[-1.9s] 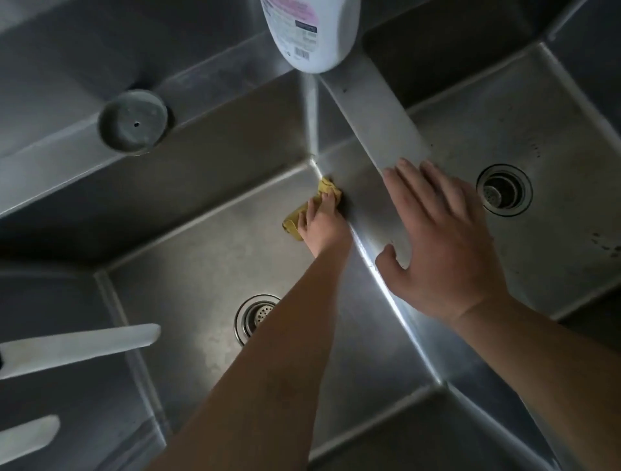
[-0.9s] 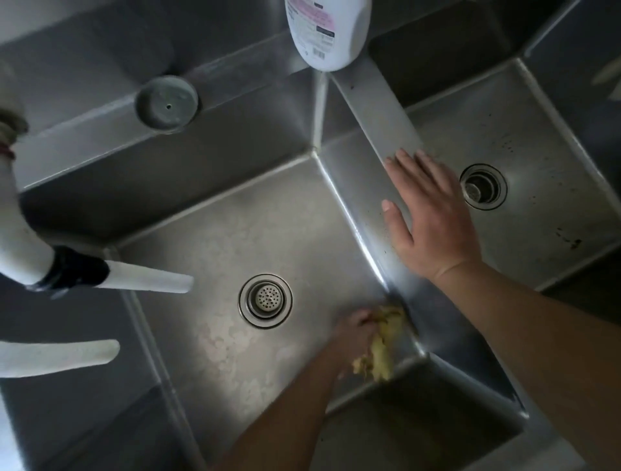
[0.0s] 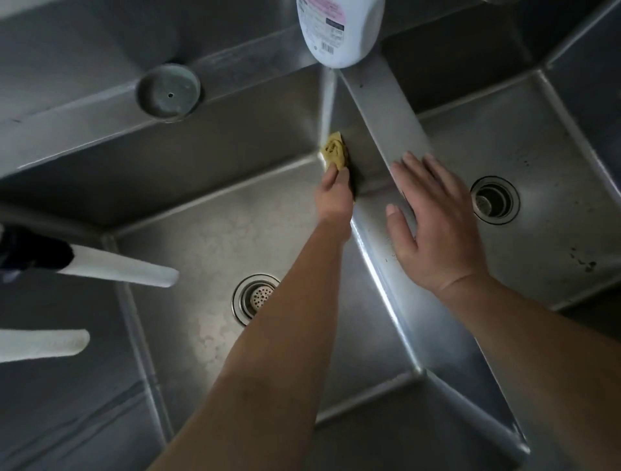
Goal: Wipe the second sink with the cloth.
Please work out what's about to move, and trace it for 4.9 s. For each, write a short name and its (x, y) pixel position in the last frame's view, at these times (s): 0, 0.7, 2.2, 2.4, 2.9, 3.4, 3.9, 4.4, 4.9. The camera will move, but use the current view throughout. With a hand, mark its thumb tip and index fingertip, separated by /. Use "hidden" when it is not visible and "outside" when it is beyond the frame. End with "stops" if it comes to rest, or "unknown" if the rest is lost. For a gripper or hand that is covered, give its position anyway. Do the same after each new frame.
yellow cleaning cloth: (337, 158) (330, 156) (250, 331) (162, 276) (222, 305) (216, 290) (298, 297) (306, 385) (297, 362)
left hand: (348, 173)/(341, 164) (335, 157)/(336, 152) (239, 322)/(245, 318) (161, 285)/(166, 268) (240, 335)/(253, 308) (200, 297)/(205, 268) (308, 325)/(324, 306) (290, 431)/(300, 418) (276, 380)/(304, 375)
right hand: (393, 202)/(398, 163) (398, 203)/(398, 168) (329, 408)/(332, 363) (318, 351)/(322, 318) (327, 339)/(321, 307) (332, 351)/(327, 315) (349, 359)/(345, 326) (347, 404)/(344, 370) outside/(326, 436)

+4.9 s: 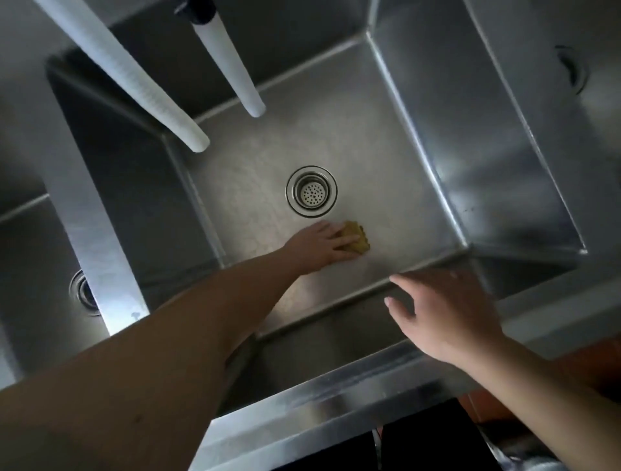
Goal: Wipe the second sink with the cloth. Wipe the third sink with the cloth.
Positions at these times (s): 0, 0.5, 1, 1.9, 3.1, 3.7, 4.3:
yellow cleaning cloth: (351, 239) (299, 196) (481, 231) outside outside (526, 89) (481, 5)
left hand: (334, 252)/(357, 251) (291, 217)/(310, 196) (477, 241)/(506, 165) outside (572, 62)/(524, 9) (575, 60)/(526, 8) (561, 69)/(520, 11)
right hand: (384, 293)/(390, 272) (397, 292)/(410, 283) outside/(612, 210) outside (498, 3)/outside (539, 104)/(519, 104) (496, 13)/outside

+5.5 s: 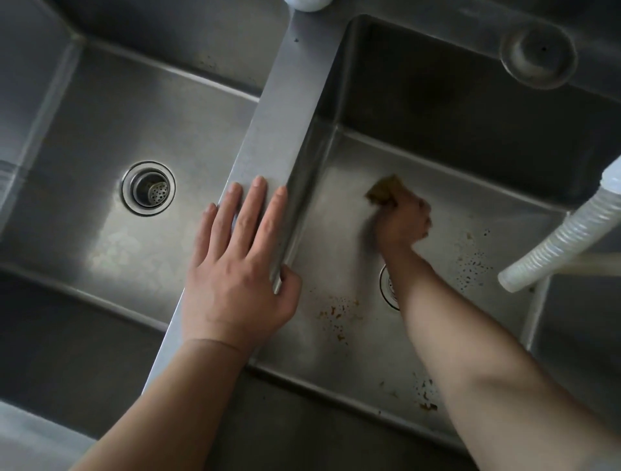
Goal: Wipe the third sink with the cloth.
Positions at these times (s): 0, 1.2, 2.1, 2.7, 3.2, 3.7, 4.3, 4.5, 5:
yellow cleaning cloth: (386, 191) (330, 328) (380, 311) (288, 352) (379, 421) (417, 454) (395, 399) (405, 410) (485, 435)
left hand: (282, 267)/(274, 188) (261, 353)/(236, 285) (263, 468)/(190, 420) (260, 470)/(193, 420) outside/(193, 423) (388, 444)/(408, 433) (355, 390)/(389, 405) (363, 400)/(393, 417) (443, 443)/(481, 442)
right hand: (391, 197)/(392, 183) (334, 360)/(323, 330) (378, 317)/(381, 310) (298, 386)/(292, 371) (412, 422)/(403, 402) outside outside outside outside

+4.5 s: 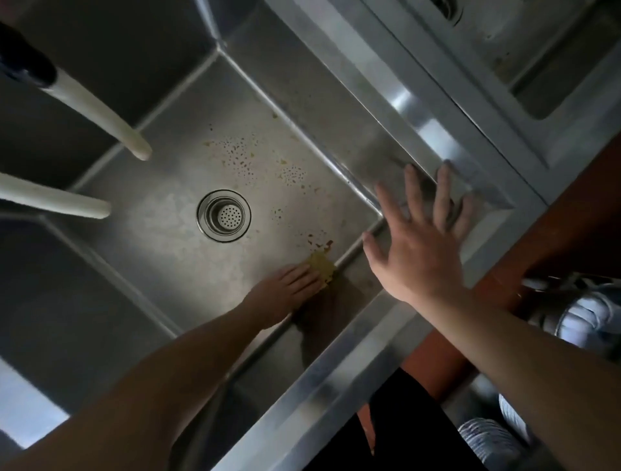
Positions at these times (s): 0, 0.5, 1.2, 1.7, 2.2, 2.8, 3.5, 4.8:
yellow cleaning cloth: (318, 268) (360, 217) (263, 219) (329, 238) (265, 233) (261, 256) (254, 310) (210, 306)
left hand: (294, 299)/(318, 280) (351, 252)/(365, 222) (273, 247)/(266, 219) (323, 279)/(334, 246) (251, 264)/(267, 240) (261, 259)/(248, 252) (231, 323)/(207, 300) (126, 429)/(42, 425)
right hand: (366, 233)/(384, 182) (368, 235)/(389, 173) (371, 239)/(389, 177) (369, 237)/(387, 176) (372, 238)/(387, 179) (378, 241)/(385, 185) (260, 310)/(268, 302) (234, 326)/(206, 318)

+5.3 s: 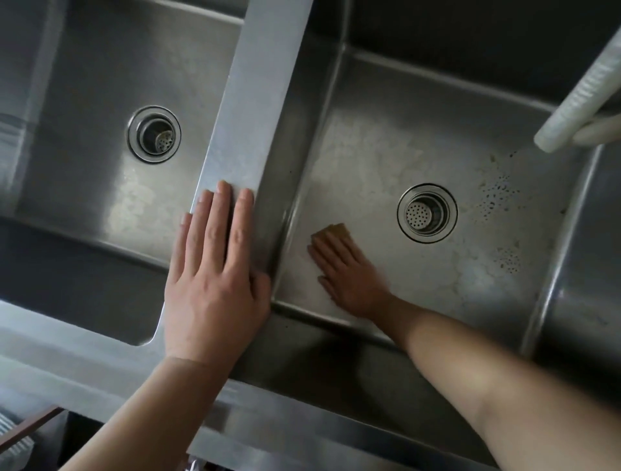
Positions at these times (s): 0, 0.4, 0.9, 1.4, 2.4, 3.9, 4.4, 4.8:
yellow cleaning cloth: (333, 240) (390, 166) (340, 167) (425, 164) (446, 171) (474, 210) (525, 128) (562, 170)
left hand: (244, 262)/(233, 189) (248, 267)/(235, 188) (281, 94)/(281, 40) (278, 96)/(282, 44) (292, 114)/(299, 53) (479, 242)/(475, 238) (546, 148)/(539, 122) (577, 203)/(584, 172)
right hand: (319, 275)/(312, 245) (360, 188)/(374, 157) (314, 197)/(322, 161) (413, 161)/(442, 139) (459, 179)/(486, 147) outside outside outside

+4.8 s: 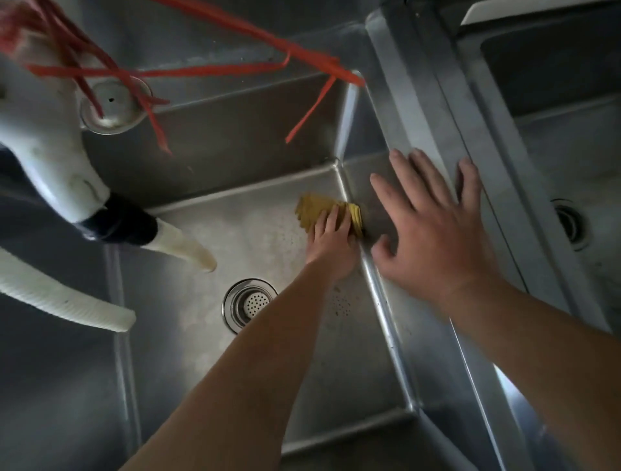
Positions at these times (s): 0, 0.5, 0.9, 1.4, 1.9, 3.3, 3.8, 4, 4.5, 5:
yellow cleaning cloth: (328, 215) (367, 328) (312, 396) (306, 348) (358, 309) (262, 249) (265, 239) (319, 231) (272, 307) (231, 401)
left hand: (352, 233)/(345, 206) (365, 381)/(376, 358) (283, 430)/(300, 417) (287, 388)/(318, 368) (354, 358)/(370, 318) (287, 259)/(263, 231) (293, 243)/(260, 226) (339, 251)/(322, 217) (282, 323)/(285, 295) (231, 406)/(238, 379)
right hand: (384, 235)/(382, 173) (364, 378)/(367, 317) outside/(382, 454) outside/(381, 461) outside/(383, 453) (413, 245)/(420, 178) (411, 245)/(419, 177) (409, 246)/(420, 177) (409, 249)/(416, 181) (345, 414)/(360, 363)

